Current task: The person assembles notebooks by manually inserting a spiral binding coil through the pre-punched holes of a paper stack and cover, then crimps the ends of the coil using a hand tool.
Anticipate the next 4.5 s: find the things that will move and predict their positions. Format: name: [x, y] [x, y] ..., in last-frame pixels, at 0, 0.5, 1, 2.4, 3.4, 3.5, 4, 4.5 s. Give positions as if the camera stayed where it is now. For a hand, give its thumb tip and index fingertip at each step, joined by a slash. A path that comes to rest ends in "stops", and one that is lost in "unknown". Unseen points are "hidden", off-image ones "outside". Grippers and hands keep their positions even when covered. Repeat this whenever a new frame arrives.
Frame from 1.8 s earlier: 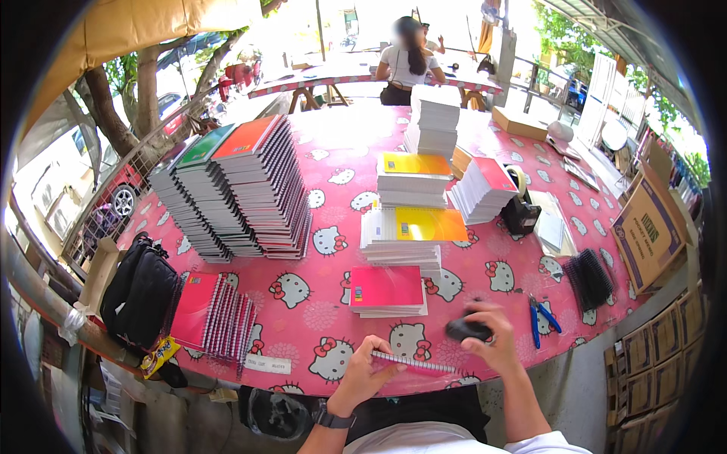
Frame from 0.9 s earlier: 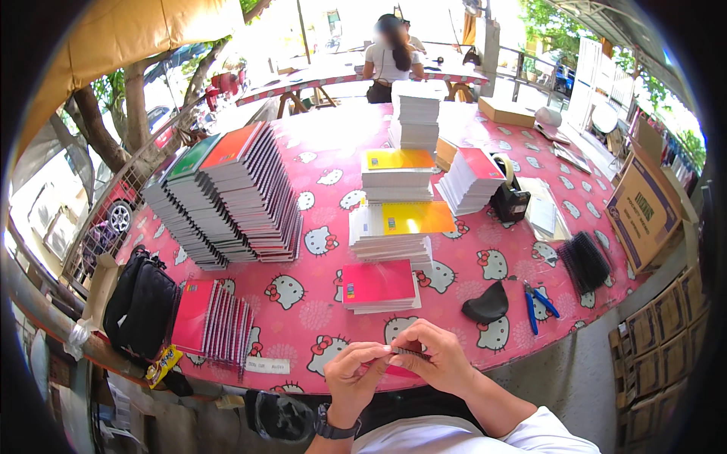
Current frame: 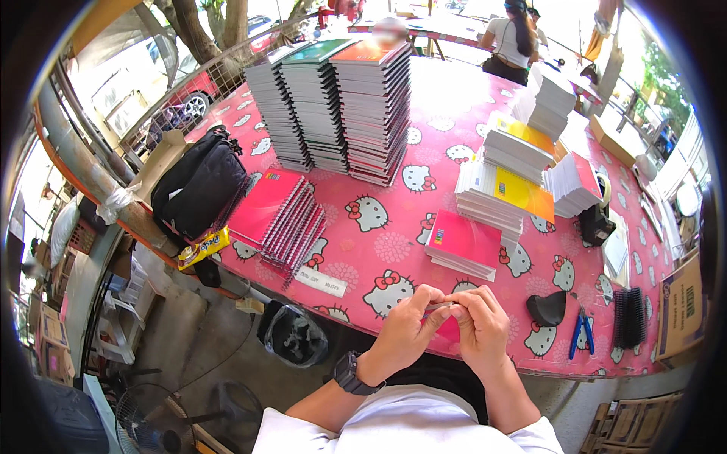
pink spiral notebook: [446, 320] [256, 201] [269, 198] stops
pink spiral notebook: [466, 239] [466, 239] [466, 239] [474, 239] [449, 301] [450, 299] [447, 304] [463, 316]
left hand: [449, 308]/[441, 303] [235, 212]/[220, 203] [335, 224]/[331, 212] [461, 251]/[467, 238] [439, 304]/[426, 270] [434, 299]/[424, 271] [434, 309]/[445, 288] [456, 323]/[468, 319]
right hand: [442, 310]/[451, 298] [525, 294]/[531, 281] [523, 299]/[526, 289] [516, 299]/[520, 287] [482, 295]/[479, 291] [482, 294]/[480, 290] [469, 300]/[471, 298] [607, 311]/[613, 309]

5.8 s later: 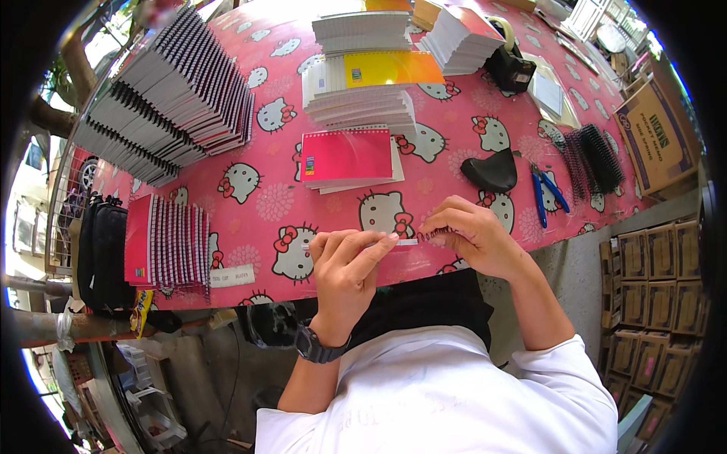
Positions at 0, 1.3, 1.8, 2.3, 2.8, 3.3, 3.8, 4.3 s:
black rubber pad: [491, 171] [457, 215] [415, 243] [402, 237] [387, 235] [369, 249] [426, 203] [487, 174]
pink spiral notebook: [369, 243] [369, 251] [362, 259] [358, 261] [353, 260] [352, 259] [355, 254] [355, 222]
black spiral coil: [445, 235] [448, 262] [430, 267] [407, 269] [397, 263] [385, 265] [373, 253] [353, 212]
left hand: [379, 251]/[393, 238] [413, 256]/[401, 243] [397, 270]/[380, 229] [383, 266]/[355, 225] [354, 256]/[297, 217] [354, 265]/[320, 242] [349, 257]/[323, 234] [352, 229]/[339, 209]
right hand: [439, 237]/[424, 228] [474, 226]/[446, 204] [445, 262]/[416, 248] [421, 253]/[398, 239] [405, 252]/[381, 238] [379, 254]/[360, 243] [435, 228]/[423, 189] [377, 251]/[372, 193]

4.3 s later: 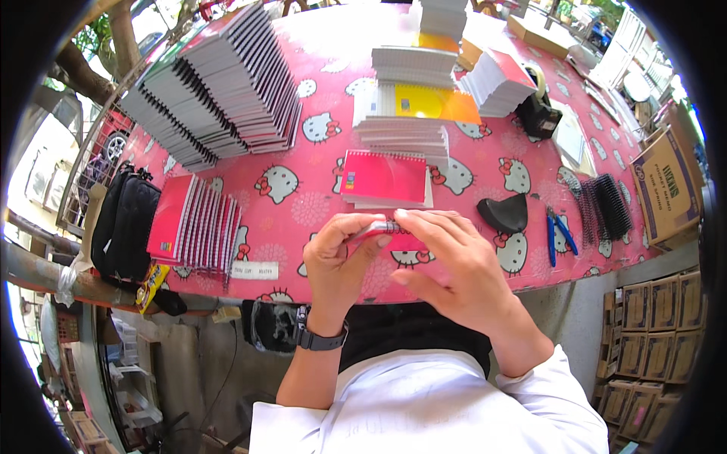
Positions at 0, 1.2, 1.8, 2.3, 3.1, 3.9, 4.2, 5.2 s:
pink spiral notebook: [389, 235] [349, 285] [254, 314] [205, 309] [206, 265] [170, 205] [165, 215] [165, 215]
black spiral coil: [389, 226] [362, 261] [264, 268] [214, 260] [203, 209] [186, 214] [180, 216] [180, 216]
left hand: [383, 242]/[375, 222] [359, 268]/[351, 254] [266, 283]/[258, 275] [216, 267]/[212, 260] [198, 262]/[189, 244] [195, 220]/[150, 190] [355, 204]/[352, 169] [388, 196]/[387, 182]
right hand: [407, 263]/[410, 211] [356, 270]/[368, 250] [263, 275]/[266, 261] [206, 264]/[212, 250] [245, 230]/[240, 194] [479, 217]/[478, 206] [475, 218]/[477, 207] [467, 221]/[464, 213]

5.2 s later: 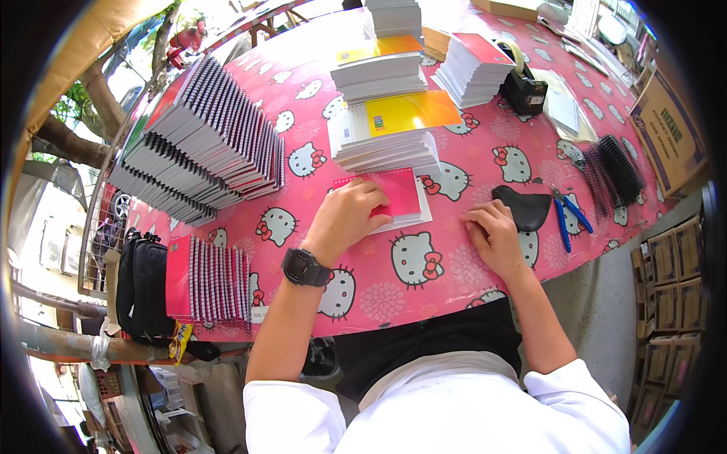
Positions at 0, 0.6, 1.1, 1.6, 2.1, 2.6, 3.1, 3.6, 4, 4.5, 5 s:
pink spiral notebook: [381, 194] [375, 189] [378, 190] [363, 208] [386, 269] [382, 279] [397, 277] stops
black spiral coil: hidden hidden hidden hidden hidden hidden hidden hidden [593, 172] [469, 254] [466, 266]
left hand: [387, 217]/[384, 203] [380, 214]/[387, 207] [379, 213]/[388, 195] [358, 244]/[364, 226] [380, 274]/[346, 255] [366, 292]/[339, 268] [383, 287]/[400, 272] [399, 278]/[399, 273] [402, 275]/[401, 271] [408, 274]/[410, 263] [409, 275]/[411, 265]
right hand: [473, 225]/[468, 218] [471, 226]/[468, 219] [468, 226]/[465, 217] [415, 229]/[407, 212] [409, 255]/[409, 249] [401, 261]/[404, 260] [565, 163]/[574, 157] [574, 175]/[581, 165] [591, 163]/[589, 149] [462, 261]/[447, 246] [458, 276]/[437, 259]

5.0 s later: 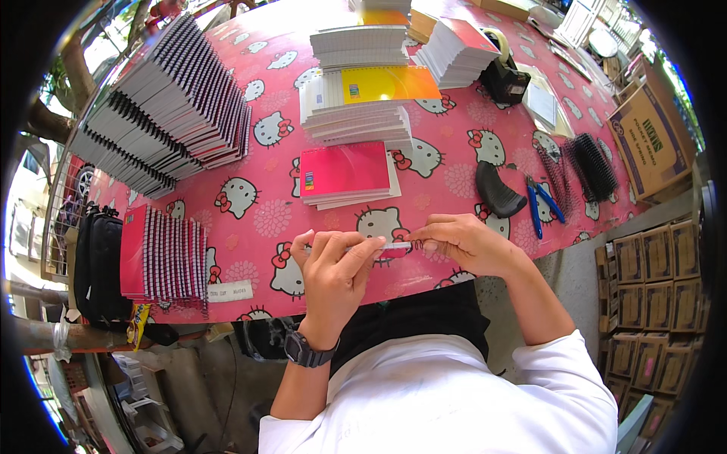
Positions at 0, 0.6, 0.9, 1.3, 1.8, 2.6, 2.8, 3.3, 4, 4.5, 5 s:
black rubber pad: [498, 191] [496, 193] [449, 205] [449, 205] [431, 248] [435, 261] [425, 255] [420, 263] [427, 261] [412, 265] [379, 262]
pink spiral notebook: [363, 247] [357, 258] [354, 251] [355, 254] [356, 253] [350, 260] [351, 262] [354, 248] [351, 266] [339, 266] [345, 266]
black spiral coil: [437, 244] [432, 270] [429, 264] [430, 267] [436, 270] [452, 282] [437, 277] [400, 249] [410, 272] [384, 273] [400, 280]
left hand: [377, 250]/[380, 240] [414, 269]/[412, 249] [406, 261]/[406, 248] [406, 266]/[406, 254] [401, 268]/[398, 252] [381, 268]/[370, 260] [381, 270]/[372, 261] [382, 257]/[369, 247] [380, 274]/[370, 262] [368, 268]/[317, 229] [369, 277]/[330, 256]
right hand: [429, 254]/[407, 235] [499, 208]/[508, 189] [478, 222]/[460, 206] [445, 235]/[456, 198] [462, 256]/[422, 234] [441, 261]/[413, 247] [438, 259]/[413, 243] [427, 299]/[417, 259] [441, 263]/[408, 254] [421, 269]/[397, 250] [404, 266]/[386, 249]

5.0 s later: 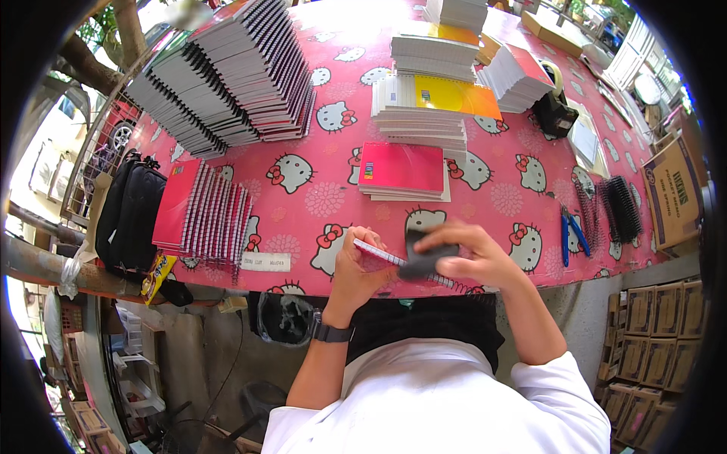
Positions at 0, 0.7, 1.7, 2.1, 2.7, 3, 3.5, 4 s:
black rubber pad: [426, 257] [404, 235] [498, 214] stops
pink spiral notebook: [386, 259] [396, 267] [412, 253] [421, 255] [398, 263] [402, 253] [137, 201] [173, 195]
black spiral coil: [437, 279] [421, 272] [420, 248] [428, 250] [405, 260] [408, 245] [105, 206] [193, 193]
left hand: [407, 274]/[373, 247] [408, 274]/[375, 248] [422, 257]/[406, 244] [414, 259]/[402, 247] [410, 267]/[400, 254] [401, 243]/[393, 229] [120, 231]/[113, 231] [199, 218]/[184, 203]
right hand: [448, 264]/[431, 248] [421, 258]/[406, 243] [425, 263]/[423, 238] [415, 265]/[421, 244] [406, 273]/[413, 254] [406, 259]/[414, 233] [500, 207]/[501, 190] [482, 231]/[482, 208]

